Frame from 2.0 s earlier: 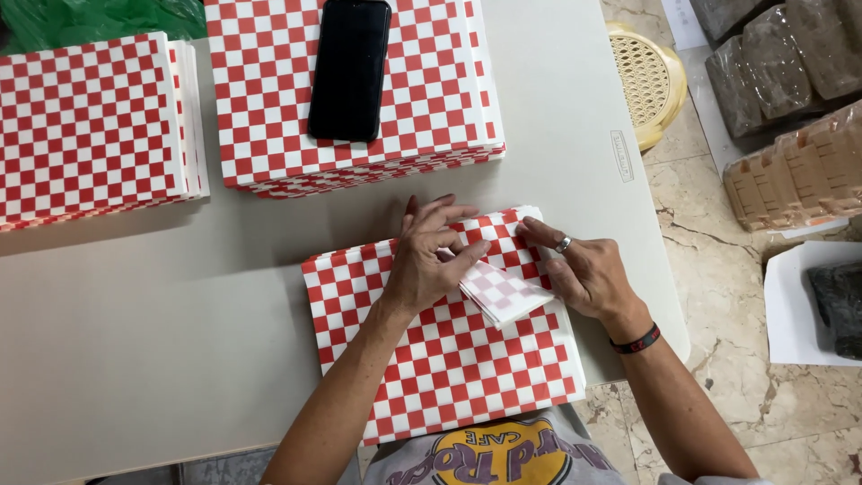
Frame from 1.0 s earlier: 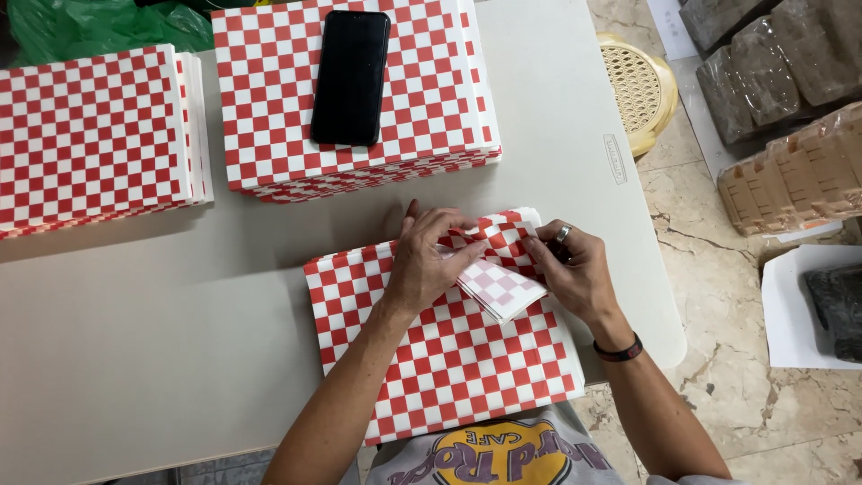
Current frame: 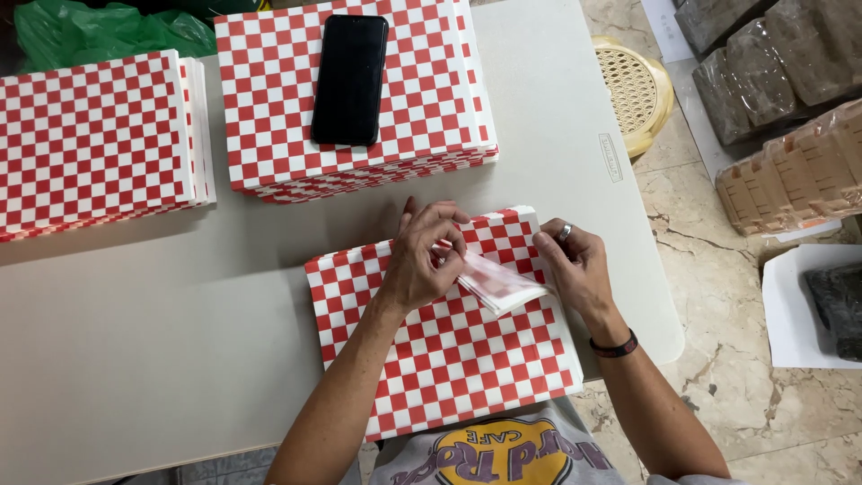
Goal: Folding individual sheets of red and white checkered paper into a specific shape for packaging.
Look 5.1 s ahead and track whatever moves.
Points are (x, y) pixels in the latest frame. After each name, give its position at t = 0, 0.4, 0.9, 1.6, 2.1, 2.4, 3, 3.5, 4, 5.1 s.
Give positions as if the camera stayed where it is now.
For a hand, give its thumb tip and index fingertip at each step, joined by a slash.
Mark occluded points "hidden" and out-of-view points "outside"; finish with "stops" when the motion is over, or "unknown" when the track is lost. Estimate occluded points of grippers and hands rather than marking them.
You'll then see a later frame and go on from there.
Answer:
left hand: (460, 254)/(461, 257) (481, 253)/(464, 250) (490, 259)/(480, 232) (490, 260)/(484, 257) (459, 259)/(479, 259) (472, 240)/(474, 265) (472, 240)/(458, 257) (485, 255)/(468, 244) (486, 251)/(464, 259) (484, 248)/(468, 240)
right hand: (532, 230)/(527, 246) (520, 238)/(523, 250) (511, 244)/(521, 254) (520, 241)/(524, 253) (533, 304)/(507, 262) (550, 257)/(517, 227) (568, 249)/(534, 213) (574, 264)/(537, 215) (551, 253)/(518, 216) (579, 259)/(545, 213)

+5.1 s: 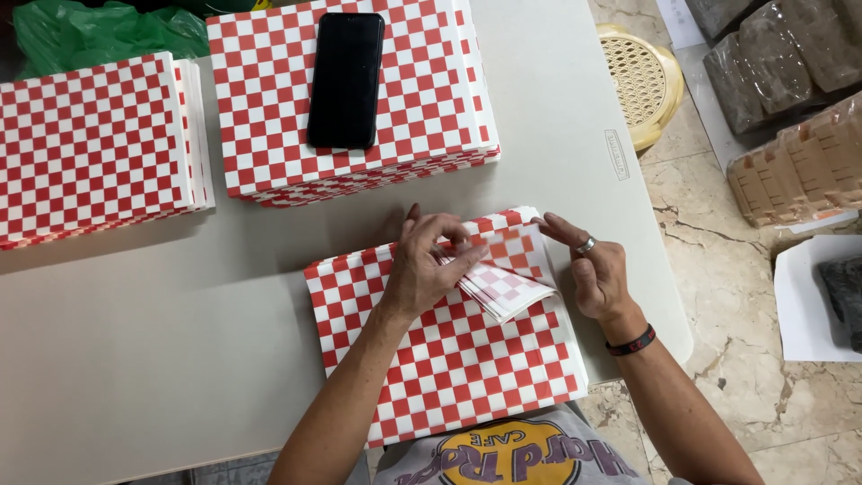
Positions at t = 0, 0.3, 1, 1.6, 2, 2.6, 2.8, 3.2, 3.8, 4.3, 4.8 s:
left hand: (483, 253)/(467, 245) (481, 245)/(462, 270) (480, 257)/(477, 255) (475, 244)/(457, 264) (479, 254)/(461, 258) (481, 247)/(461, 264) (480, 251)/(460, 261) (474, 242)/(461, 269) (477, 251)/(460, 268) (476, 251)/(459, 244) (481, 248)/(461, 261)
right hand: (580, 265)/(546, 216) (566, 255)/(534, 214) (583, 255)/(545, 214) (569, 255)/(534, 217) (572, 269)/(534, 225) (556, 260)/(525, 218) (558, 269)/(525, 222) (569, 211)/(565, 242) (550, 246)/(527, 209) (565, 253)/(534, 211) (558, 265)/(523, 223)

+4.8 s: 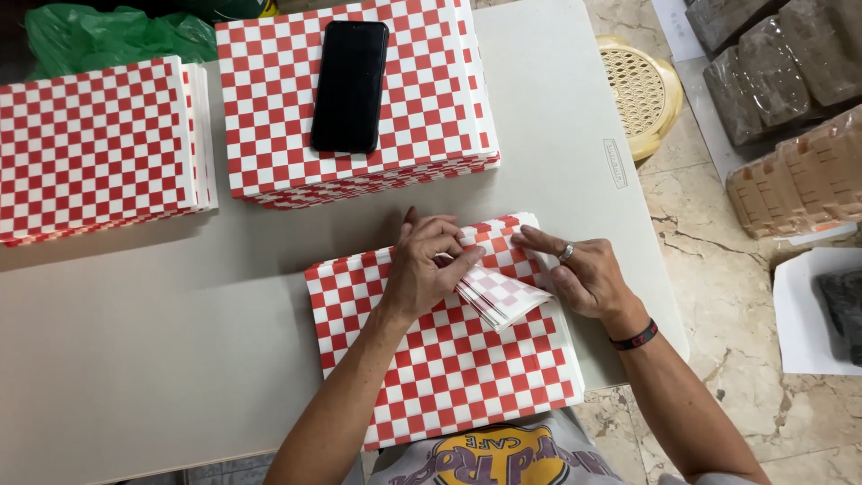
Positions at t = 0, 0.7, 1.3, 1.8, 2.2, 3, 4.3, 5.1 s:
right hand: (559, 270)/(525, 228) (554, 261)/(527, 222) (572, 260)/(540, 216) (575, 262)/(543, 214) (554, 267)/(524, 228) (560, 267)/(530, 226) (563, 259)/(530, 221) (561, 266)/(527, 225)

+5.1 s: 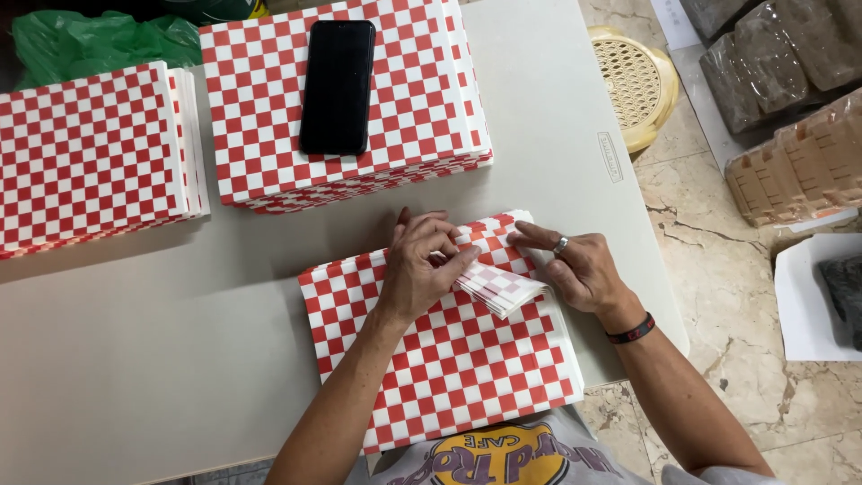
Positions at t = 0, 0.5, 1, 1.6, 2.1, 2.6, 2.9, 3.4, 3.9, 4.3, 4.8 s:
right hand: (555, 263)/(520, 222) (556, 256)/(521, 219) (567, 255)/(532, 214) (570, 257)/(537, 212) (570, 261)/(537, 213) (551, 264)/(520, 222) (553, 268)/(521, 224) (575, 262)/(542, 210) (551, 258)/(520, 219) (553, 265)/(522, 222) (554, 269)/(515, 237)

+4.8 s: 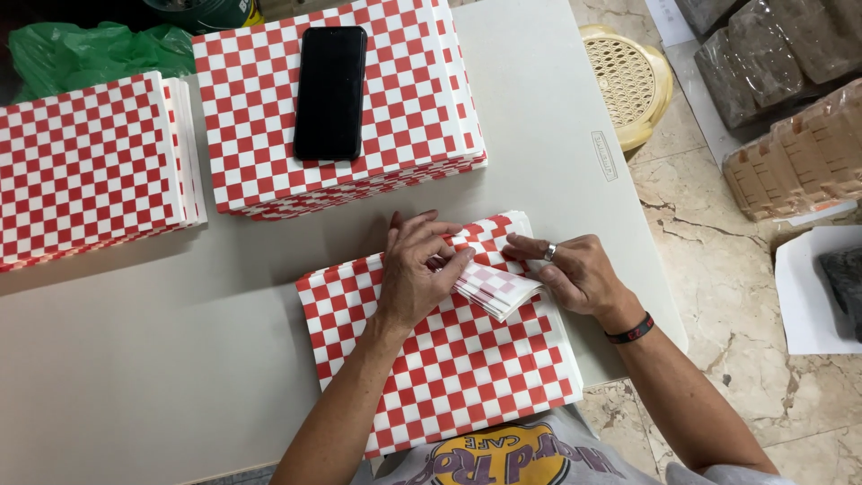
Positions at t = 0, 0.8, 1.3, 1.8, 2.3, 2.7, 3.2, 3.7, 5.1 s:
left hand: (472, 252)/(455, 266) (476, 263)/(458, 257) (472, 264)/(466, 262) (467, 260)/(474, 251) (471, 277)/(463, 290) (483, 271)/(487, 240) (481, 271)/(476, 262) (489, 272)/(477, 273) (479, 270)/(468, 258)
right hand: (549, 269)/(510, 238) (512, 253)/(511, 259) (536, 245)/(518, 262) (516, 258)/(508, 259) (518, 248)/(515, 258) (512, 258)/(514, 267) (501, 267)/(508, 275) (510, 259)/(508, 263) (500, 262)/(505, 269)

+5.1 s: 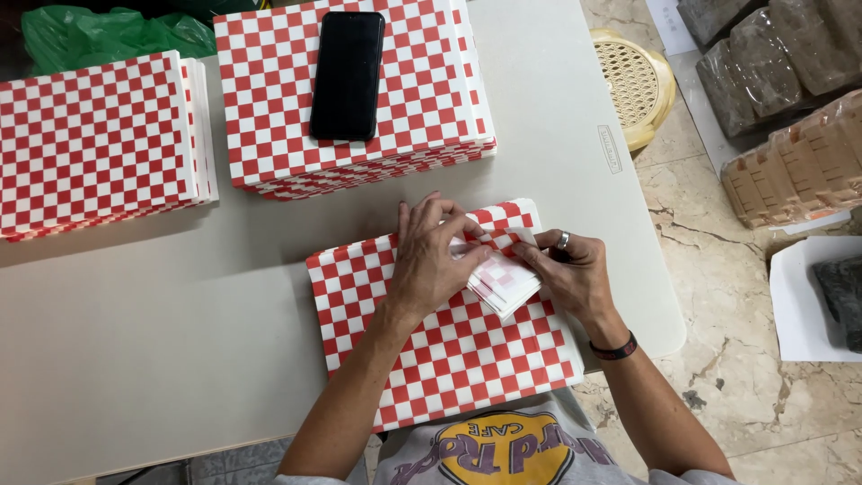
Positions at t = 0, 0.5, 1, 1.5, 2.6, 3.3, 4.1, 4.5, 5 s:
left hand: (487, 252)/(477, 240) (489, 264)/(474, 276) (493, 252)/(487, 229) (487, 250)/(475, 236) (492, 252)/(493, 228) (492, 245)/(494, 226) (489, 246)/(492, 241) (492, 254)/(494, 249) (494, 255)/(494, 238)
right hand: (509, 244)/(514, 251) (520, 238)/(518, 242) (510, 247)/(511, 252) (506, 247)/(514, 255) (509, 248)/(512, 253) (513, 249)/(515, 254) (527, 232)/(521, 238) (553, 221)/(539, 216) (542, 286)/(533, 272)

